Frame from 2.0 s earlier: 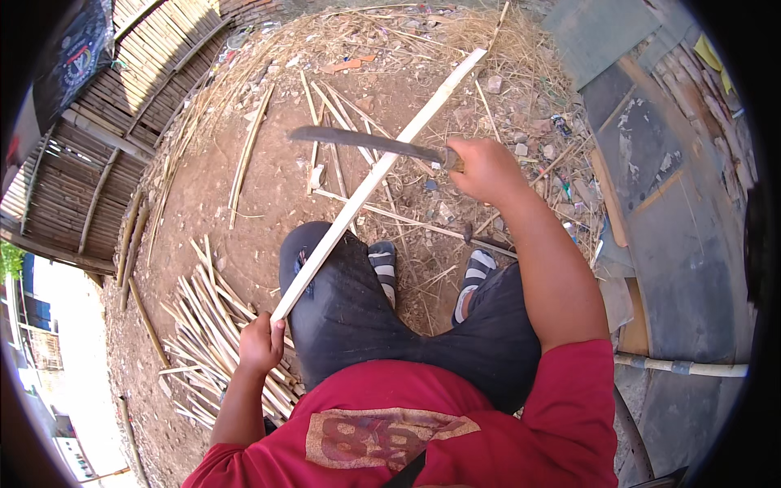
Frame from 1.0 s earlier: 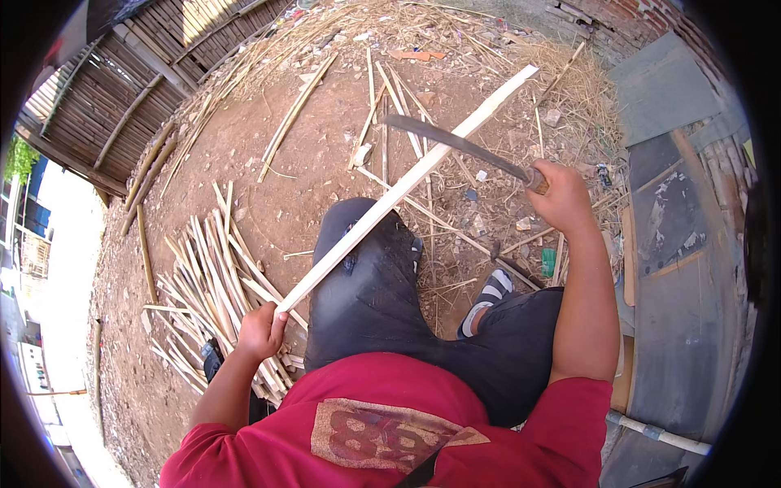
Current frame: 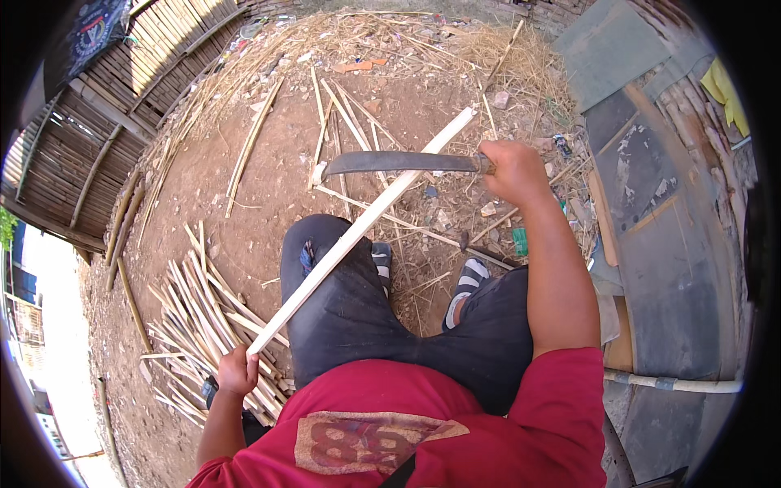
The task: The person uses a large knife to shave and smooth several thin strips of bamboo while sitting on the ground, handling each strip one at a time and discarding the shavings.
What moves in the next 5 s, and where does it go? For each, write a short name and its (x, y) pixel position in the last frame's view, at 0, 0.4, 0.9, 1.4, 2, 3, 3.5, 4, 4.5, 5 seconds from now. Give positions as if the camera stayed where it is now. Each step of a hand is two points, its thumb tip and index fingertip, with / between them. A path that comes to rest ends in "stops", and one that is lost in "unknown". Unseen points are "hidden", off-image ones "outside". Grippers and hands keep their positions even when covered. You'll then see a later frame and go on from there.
machete: (417, 161) (558, 109) (406, 185) (391, 205) (414, 149) (387, 202) (385, 201) (374, 213) (378, 205) (369, 219)
wide pale bamboo strip: (360, 227) (362, 227) (365, 219) (367, 221) (367, 219) (365, 217) (367, 216) (366, 211) stops
left hand: (256, 353)/(247, 355) (260, 356)/(251, 359) (275, 357)/(263, 361) (273, 355)/(262, 359) (274, 353)/(263, 357) (274, 353)/(263, 359) (272, 347)/(259, 352) stops
right hand: (492, 167)/(490, 146) (542, 153)/(548, 148) (480, 183)/(480, 165) (470, 193)/(460, 171) (477, 181)/(475, 159) (446, 208)/(453, 186) (447, 207)/(449, 182) (441, 210)/(441, 191) (445, 207)/(446, 182) (440, 212)/(439, 193)

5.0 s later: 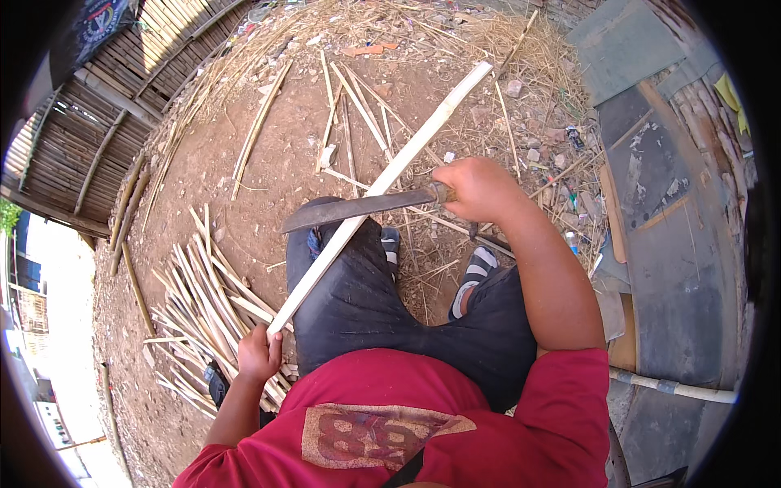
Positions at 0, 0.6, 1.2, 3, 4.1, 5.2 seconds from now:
machete: (376, 204) (388, 182) (391, 174) (449, 95) (422, 124) (392, 164)
left hand: (279, 332)/(267, 339) (279, 334)/(268, 339) (278, 333)/(268, 337) (278, 330)/(269, 335) (291, 329)/(282, 337) (305, 328)/(290, 336)
right hand: (449, 199)/(448, 179) (459, 184)/(455, 160) (456, 187)/(457, 165) (476, 157)/(486, 140) (468, 176)/(473, 154) (457, 199)/(462, 169)

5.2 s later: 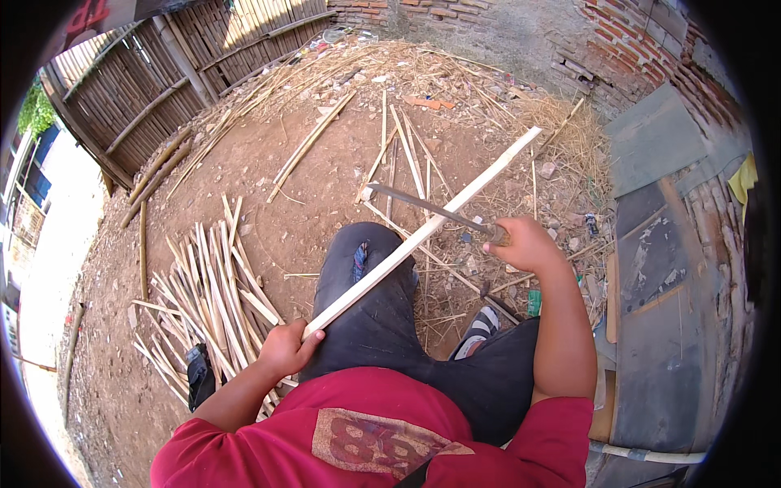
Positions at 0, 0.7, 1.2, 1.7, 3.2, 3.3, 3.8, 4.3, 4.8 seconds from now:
machete: (439, 211) (432, 221) (447, 208) (439, 214) (453, 195) (407, 241) (400, 259) (571, 171) (589, 195)
wide pale bamboo strip: (421, 235) (422, 222) (430, 228) (431, 232) (421, 226) (413, 228) (422, 226) (344, 173) (225, 265)
left hand: (322, 334)/(302, 339) (324, 326)/(304, 332) (328, 326)/(306, 329) (326, 327)/(305, 326) (320, 324)/(299, 326) (315, 324)/(294, 326) (319, 324)/(298, 325) (277, 306)/(265, 316) (237, 338)/(241, 352)
right hand: (487, 252)/(495, 229) (481, 251)/(482, 231) (492, 246)/(494, 225) (490, 247)/(495, 228) (487, 242)/(492, 227) (471, 253)/(475, 236) (467, 262)/(464, 249) (557, 216)/(564, 219) (568, 223)/(571, 228)

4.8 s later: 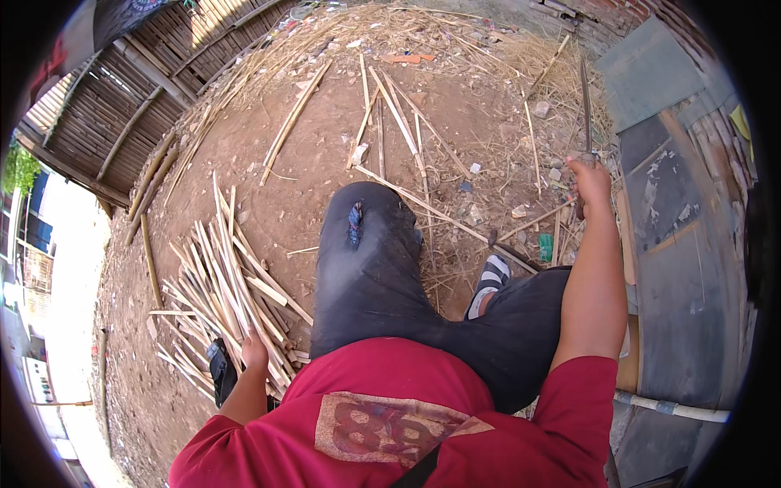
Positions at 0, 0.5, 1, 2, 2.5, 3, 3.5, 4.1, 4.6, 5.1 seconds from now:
machete: (587, 128) (580, 125) (612, 122) (608, 213) (585, 177) (547, 132) (557, 94) (459, 111) (479, 110) (453, 136)
wide pale bamboo strip: (228, 256) (237, 282) hidden hidden hidden hidden hidden hidden hidden hidden
thin brownish bamboo strip: (381, 140) (381, 140) (381, 140) (390, 140) (367, 128) (314, 106) (365, 26) (481, 34) (540, 74) (524, 114)
left hand: (250, 327)/(257, 340) (265, 345)/(246, 346) (310, 298)/(304, 304) (388, 214)/(373, 209) (354, 211)/(342, 215) (297, 212)/(287, 209) (321, 131)/(313, 134) (353, 134)/(344, 139) (365, 177)/(357, 173) (354, 203)/(344, 197)
right hand: (569, 159)/(573, 164) (566, 156)/(572, 163) (598, 163)/(608, 159) (604, 231)/(618, 234) (583, 199)/(595, 196) (547, 162)/(558, 154) (557, 149)/(570, 141) (514, 162)/(526, 146) (530, 168)/(540, 147) (531, 174)/(539, 158)

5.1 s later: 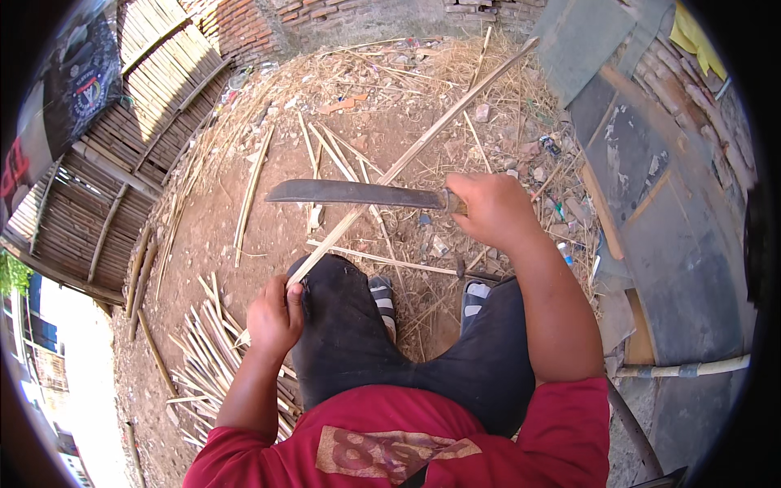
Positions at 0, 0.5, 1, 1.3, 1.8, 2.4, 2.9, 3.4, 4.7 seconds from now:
machete: (370, 194) (402, 162) (384, 208) (369, 238) (392, 200) (405, 187) (433, 155) (442, 151) (447, 150)
thin brownish bamboo strip: (393, 173) (380, 194) (369, 232) (363, 256) (365, 260) (368, 266) (383, 245) (389, 253) (384, 246)
left hand: (297, 284)/(288, 280) (287, 290)/(275, 284) (299, 331)/(288, 325) (296, 354)/(283, 348) (301, 352)/(290, 348) (295, 350)/(285, 351) (291, 347)/(285, 349) (281, 359)/(277, 369) (282, 354)/(280, 366)
right hand: (462, 204)/(466, 184) (469, 198)/(473, 185) (461, 217)/(460, 204) (441, 233)/(437, 223) (460, 217)/(458, 202) (471, 213)/(469, 195) (496, 191)/(495, 172) (498, 194)/(504, 180) (487, 193)/(496, 180)

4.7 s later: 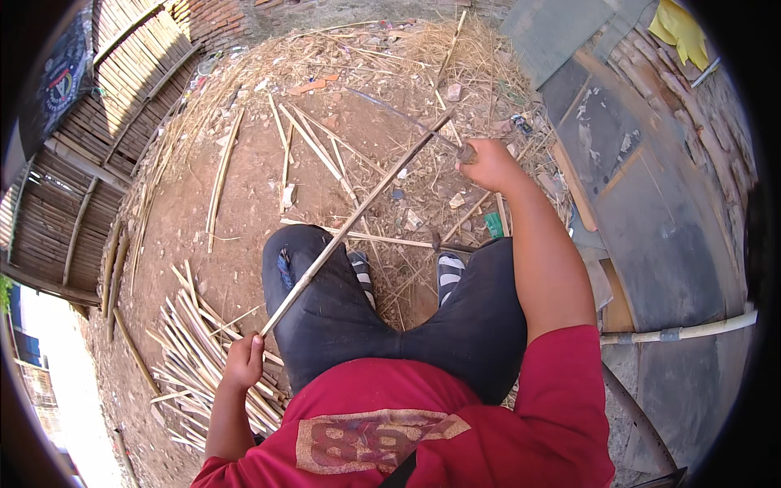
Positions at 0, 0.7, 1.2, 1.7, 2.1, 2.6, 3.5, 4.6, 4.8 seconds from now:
machete: (415, 122) (356, 201) (370, 174) (393, 145) (468, 92) (419, 121) (443, 110) (517, 87) (505, 82)
thin brownish bamboo strip: (354, 220) (347, 224) (346, 221) (349, 225) (351, 223) (352, 218) (353, 221) (362, 247) (356, 248)
left hand: (260, 336)/(259, 350) (256, 341)/(256, 356) (259, 341)/(258, 356) (259, 342)/(257, 356) (260, 341)/(260, 356) (264, 334)/(263, 349) (261, 334)/(258, 346) (142, 332)/(144, 343) (140, 336)/(142, 349)
right hand: (455, 163)/(463, 150) (428, 191)/(429, 174) (441, 177)/(443, 170) (449, 171)/(452, 160) (479, 144)/(489, 136) (454, 167)/(461, 151) (464, 164)/(475, 149) (487, 132)/(484, 135) (479, 131)/(478, 133)

